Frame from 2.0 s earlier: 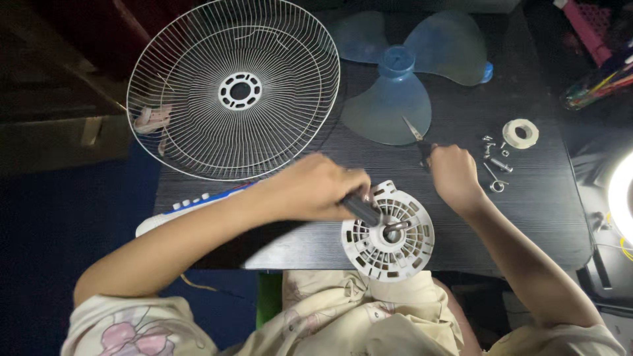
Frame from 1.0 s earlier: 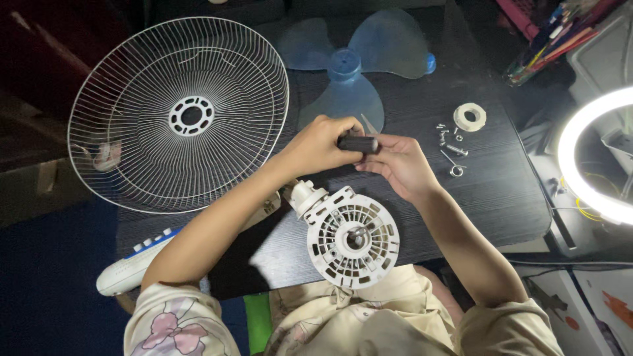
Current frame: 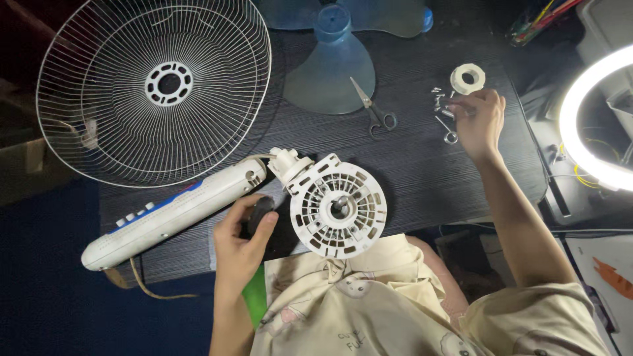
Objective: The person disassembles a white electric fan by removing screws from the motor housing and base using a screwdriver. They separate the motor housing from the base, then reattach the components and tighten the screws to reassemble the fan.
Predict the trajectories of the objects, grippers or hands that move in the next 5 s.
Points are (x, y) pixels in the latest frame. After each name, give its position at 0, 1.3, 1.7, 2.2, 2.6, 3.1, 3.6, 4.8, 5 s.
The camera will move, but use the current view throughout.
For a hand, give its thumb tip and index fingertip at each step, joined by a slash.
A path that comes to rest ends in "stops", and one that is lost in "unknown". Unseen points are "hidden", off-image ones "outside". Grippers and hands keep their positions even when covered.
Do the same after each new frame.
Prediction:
black-handled screwdriver: (259, 213) (384, 277) (406, 200) (402, 184) (411, 182) hidden hidden (418, 184) (413, 185)
black-handled scissors: (373, 109) (373, 109) (373, 109) (373, 109) (373, 109) (373, 109) (355, 122) (440, 32) (440, 32)
left hand: (273, 215)/(266, 201) (365, 310)/(352, 273) (316, 264)/(305, 260) (297, 247)/(297, 247) (295, 245)/(295, 250) (326, 260)/(273, 233) (403, 249)/(402, 234) (427, 225)/(418, 186) (420, 225)/(411, 192)
right hand: (453, 110)/(454, 103) (373, 271)/(373, 257) (401, 210)/(409, 199) (402, 191)/(409, 178) (403, 184)/(409, 170) (358, 145)/(379, 111) (372, 136)/(370, 120) (423, 122)/(424, 105) (417, 193)/(409, 174)

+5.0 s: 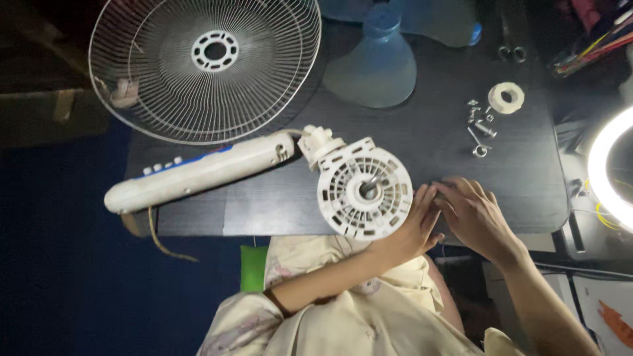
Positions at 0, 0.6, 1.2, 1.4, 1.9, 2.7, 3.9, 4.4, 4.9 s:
black-handled screwdriver: (439, 196) (432, 177) (363, 253) (360, 252) (387, 176) (437, 189) (394, 158) (403, 118) (389, 122)
white fan motor housing: (363, 192) (363, 192) (354, 190) (352, 187) (365, 132) (372, 121) (373, 113) (371, 94) (358, 95)
white fan stand column with buttons: (201, 173) (201, 173) (201, 173) (204, 179) (211, 196) (202, 195) (236, 220) (259, 226) (263, 251)
left hand: (438, 237)/(435, 202) (246, 198)/(238, 191) (228, 186)/(200, 151) (232, 193)/(203, 160) (242, 202)/(210, 185) (233, 203)/(207, 173) (263, 233)/(247, 202) (275, 240)/(254, 217) (270, 271)/(263, 238)
right hand: (442, 205)/(437, 185) (435, 192)/(446, 181) (335, 231)/(375, 234) (336, 229)/(371, 230) (373, 180)/(399, 168) (426, 187)/(436, 185) (392, 155)/(400, 126) (404, 125)/(406, 92) (361, 136)/(395, 91)

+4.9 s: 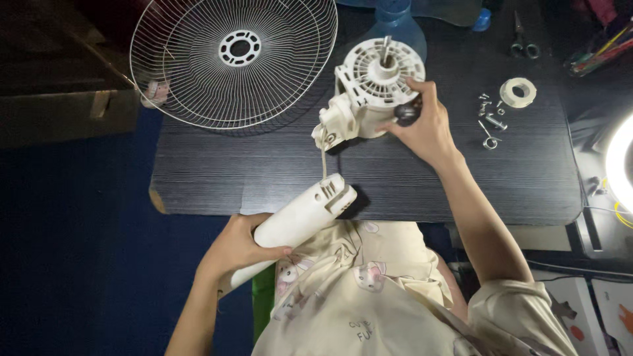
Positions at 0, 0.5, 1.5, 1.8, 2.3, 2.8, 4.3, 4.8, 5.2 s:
black-handled screwdriver: (407, 114) (391, 85) (528, 92) (514, 96) (530, 97) (466, 222) (439, 240) (437, 274) (433, 277)
white fan motor housing: (376, 87) (354, 75) (338, 115) stops
white fan stand column with buttons: (282, 232) (314, 231) (369, 206) (372, 210) (371, 204) (369, 207) stops
left hand: (288, 252)/(282, 223) (321, 242)/(313, 219) (382, 203)/(367, 181) (378, 182)/(383, 170) (376, 176)/(384, 166) (363, 164)/(379, 166) (356, 166)/(375, 169) (358, 182)/(329, 160) (356, 182)/(332, 158)
right hand: (378, 128)/(413, 82) (366, 105)/(378, 55) (513, 101)/(529, 100) (501, 107)/(517, 107) (514, 106)/(516, 100) (423, 222)/(426, 225) (423, 244)/(412, 243) (416, 281)/(440, 263) (409, 281)/(435, 269)

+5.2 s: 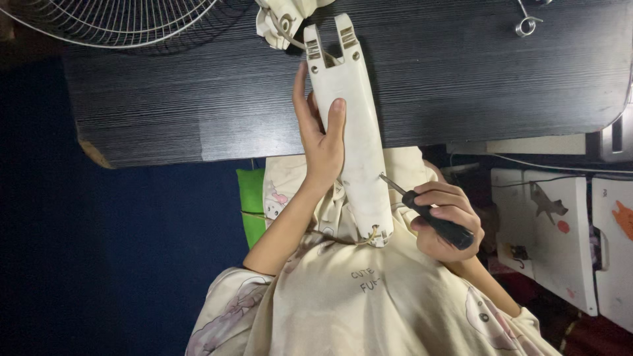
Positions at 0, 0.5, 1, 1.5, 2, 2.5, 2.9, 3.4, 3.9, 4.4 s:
black-handled screwdriver: (433, 217) (427, 219) (419, 206) (414, 208) (403, 204) (391, 202) (395, 201) (408, 206) (404, 207) (407, 211)
right hand: (406, 221)/(437, 208) (398, 227)/(429, 213) (388, 214)/(420, 194) (395, 238)/(409, 229) (402, 239)/(406, 239) (387, 246)/(398, 240) (393, 244)/(394, 242) (395, 236)/(425, 226) (389, 245)/(400, 236) (396, 244)/(423, 231)

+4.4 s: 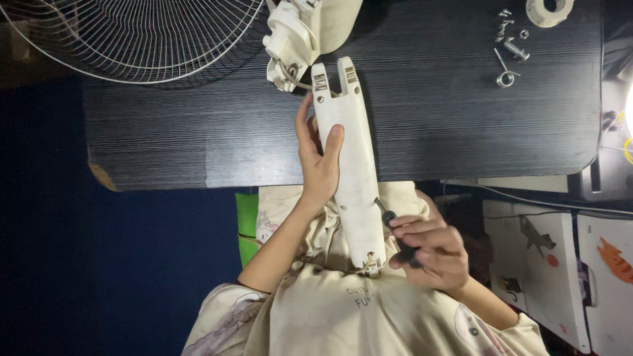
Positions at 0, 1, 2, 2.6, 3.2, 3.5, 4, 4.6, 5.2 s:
black-handled screwdriver: (399, 234) (393, 232) (527, 157) (538, 9) (543, 12) (527, 41) (463, 153) (418, 212) (401, 229)
small silver screw: hidden hidden hidden hidden hidden hidden (425, 135) (345, 208) (345, 209)
left hand: (339, 125)/(311, 95) (338, 126)/(309, 95) (335, 132)/(306, 98) (335, 135)/(306, 98) (345, 135)/(311, 94) (347, 131)/(326, 97) (346, 149)/(330, 101) stops
right hand: (388, 266)/(414, 253) (394, 268)/(401, 261) (541, 142)/(561, 125) (530, 16)/(521, 7) (528, 18)/(527, 12) (513, 35)/(518, 30) (430, 140)/(436, 136) (358, 220)/(353, 211) (371, 222)/(375, 211)

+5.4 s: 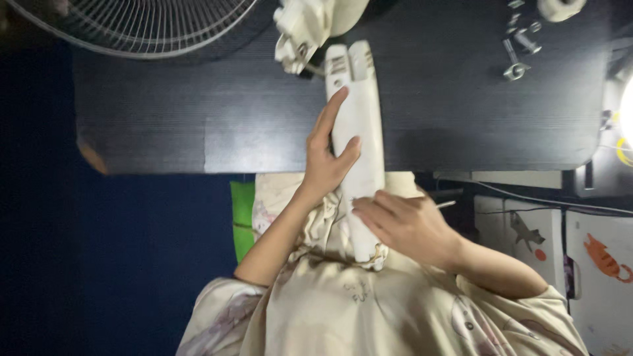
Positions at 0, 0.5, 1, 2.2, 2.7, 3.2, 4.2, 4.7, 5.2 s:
black-handled screwdriver: (430, 208) (425, 207) (426, 207) (398, 225) (389, 236) (392, 237) (377, 234) stops
right hand: (361, 216)/(360, 205) (352, 217)/(356, 205) (351, 221)/(354, 208) (396, 242)/(424, 230) (379, 246)/(415, 247) (381, 248)/(419, 249) (372, 265)/(372, 255) (369, 279)/(375, 264) (367, 275)/(370, 268)

